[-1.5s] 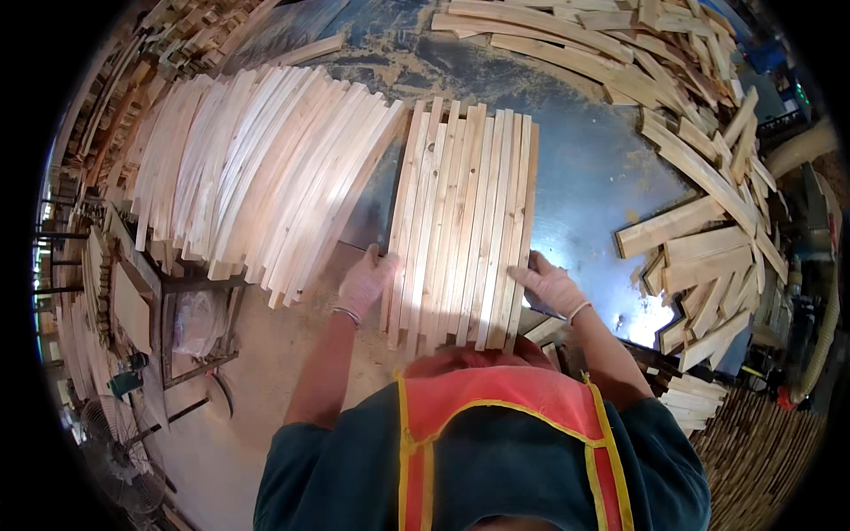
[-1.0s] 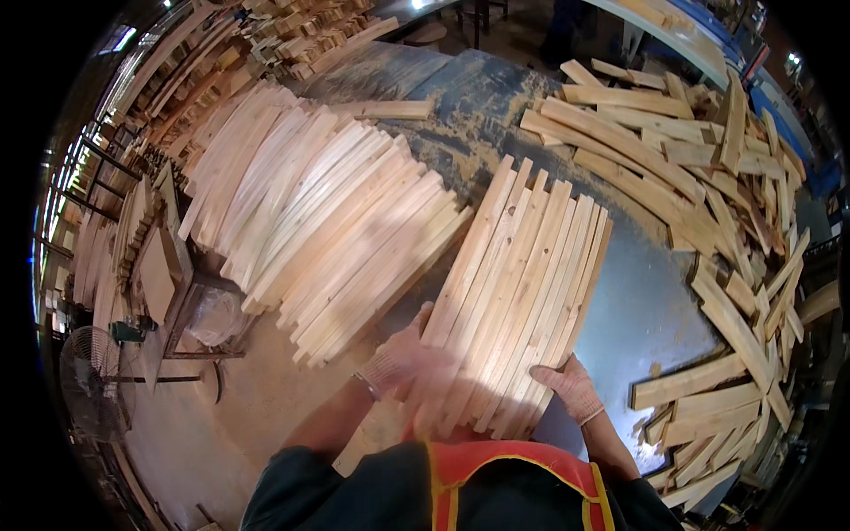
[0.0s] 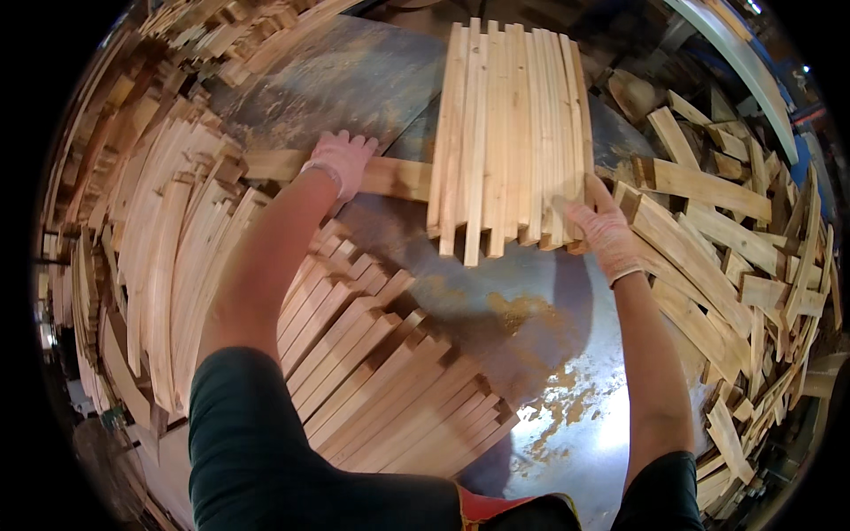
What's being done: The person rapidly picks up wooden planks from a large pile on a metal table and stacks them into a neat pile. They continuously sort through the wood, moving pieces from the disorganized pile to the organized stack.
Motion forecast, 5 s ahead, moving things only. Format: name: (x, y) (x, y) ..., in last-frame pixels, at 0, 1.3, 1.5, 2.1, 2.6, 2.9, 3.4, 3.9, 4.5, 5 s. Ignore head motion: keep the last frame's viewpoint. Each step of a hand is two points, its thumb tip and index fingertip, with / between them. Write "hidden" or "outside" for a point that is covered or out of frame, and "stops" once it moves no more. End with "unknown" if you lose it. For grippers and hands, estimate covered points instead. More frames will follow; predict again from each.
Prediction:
bundle of wooden slats: (511, 139) (495, 115) (520, 114) (503, 132) (503, 132) (503, 132) (503, 132) (503, 132) (503, 132) hidden
single wooden slat: (359, 174) (392, 93) (392, 93) (392, 93) (392, 93) (392, 93) hidden hidden hidden hidden
long wooden plank: hidden (764, 358) (764, 358) (757, 374) (599, 490) (606, 485) hidden hidden hidden hidden
knotted wooden plank: hidden hidden hidden hidden (699, 435) (699, 435) (686, 417) (690, 407) hidden hidden
brownish wooden plank: hidden hidden hidden hidden (683, 453) (683, 453) (683, 453) (683, 453) (681, 459) (621, 469)
left hand: (351, 178)/(367, 146) (532, 234)/(531, 219) (546, 249)/(557, 225) (542, 505)/(557, 477) (562, 495)/(562, 481) (533, 514)/(538, 488) (493, 505)/(500, 496) (602, 482)/(606, 470) (667, 475)/(678, 448) (562, 524)/(567, 509)
right hand: (566, 200)/(580, 178) (636, 418)/(645, 422) (627, 485)/(630, 485) (710, 433)/(735, 422) outside/(528, 524) outside (668, 421)/(674, 418) (661, 484)/(679, 451) (657, 507)/(668, 488) (577, 514)/(582, 498)

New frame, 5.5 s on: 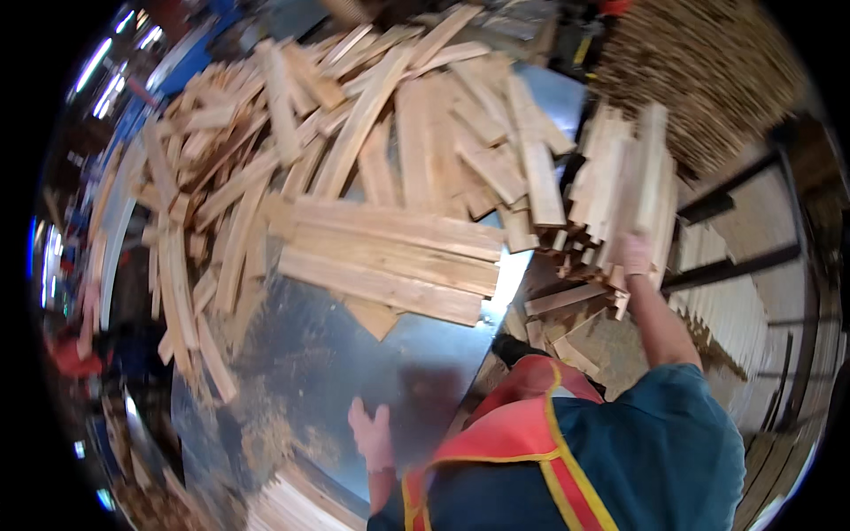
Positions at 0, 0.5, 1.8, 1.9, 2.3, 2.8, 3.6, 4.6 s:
bunch of three wooden planks: (392, 259) (388, 259) (325, 503) (330, 505) (330, 505) (330, 505) hidden hidden
flat wooden plank: hidden hidden (374, 421) (374, 421) (352, 438) (295, 397) (336, 323) (329, 336)
flat wooden plank: hidden hidden (327, 266) (327, 266) (327, 266) (331, 345) (357, 309) (351, 324)
long pale wooden plank: (181, 287) (181, 287) (181, 287) (181, 287) (181, 287) (181, 287) (182, 279) (245, 246)
left hand: (383, 409)/(357, 399) (383, 313)/(347, 318) (406, 519)/(380, 530) (415, 527)/outside (425, 455)/(380, 455) (358, 414)/(346, 403) (203, 326)/(180, 324) (200, 364)/(182, 367)
right hand: (617, 249)/(619, 243) (485, 215)/(480, 178) (374, 512)/(367, 500) (356, 475)/(348, 459) (366, 399)/(359, 378) (337, 361)/(336, 329) (398, 337)/(374, 310) (390, 343)/(362, 316)

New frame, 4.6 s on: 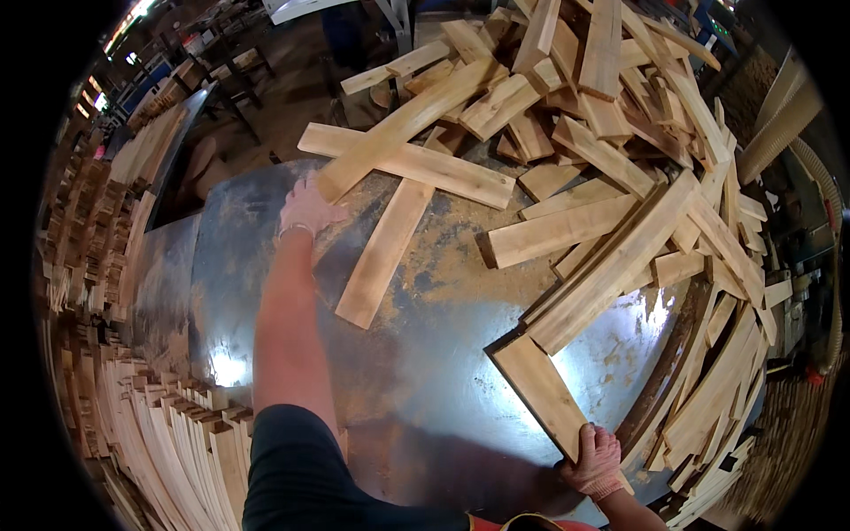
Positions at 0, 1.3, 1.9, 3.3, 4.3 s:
flat wooden plank: (545, 409) (545, 404) (553, 414) (590, 453) hidden
flat wooden plank: (552, 405) (554, 395) (561, 411) (589, 424) hidden
straight knotted wooden plank: (409, 162) (451, 254) (477, 300) (419, 395) hidden
curved wooden plank: (405, 126) (366, 147) (383, 139) (417, 406) hidden
left hand: (341, 207)/(312, 175) (459, 291)/(429, 239) (351, 200)/(321, 174) (444, 452)/(437, 425) outside
right hand: (570, 464)/(585, 428) (571, 459)/(587, 421) (576, 465)/(589, 432) (607, 484)/(592, 433) (395, 490)/(404, 471)

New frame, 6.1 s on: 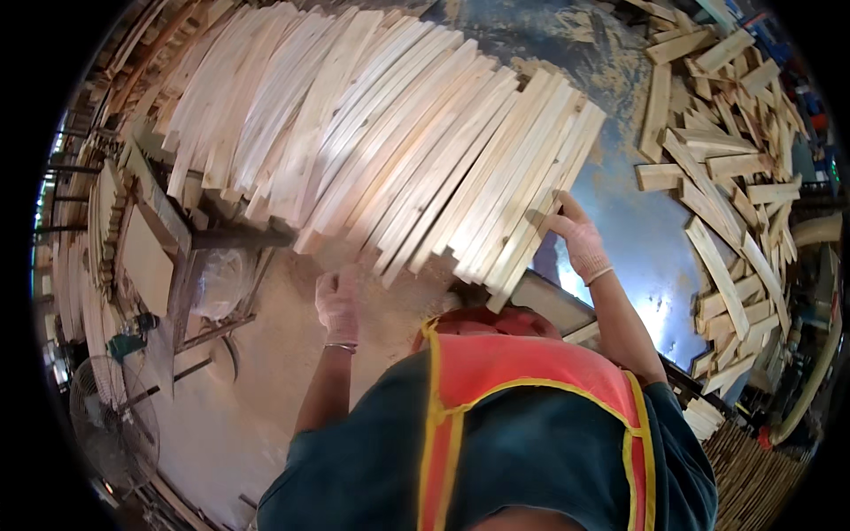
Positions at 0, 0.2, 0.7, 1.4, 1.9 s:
bundle of wooden slats: (511, 186) (486, 186) (538, 171) (541, 17) outside
left hand: (359, 258)/(354, 251) (327, 241)/(334, 235) (459, 238)/(433, 230) (493, 38)/(491, 24) outside
right hand: (551, 221)/(546, 199) (546, 222)/(544, 194) (608, 206)/(606, 200) (579, 46)/(589, 48) (465, 6)/(478, 3)

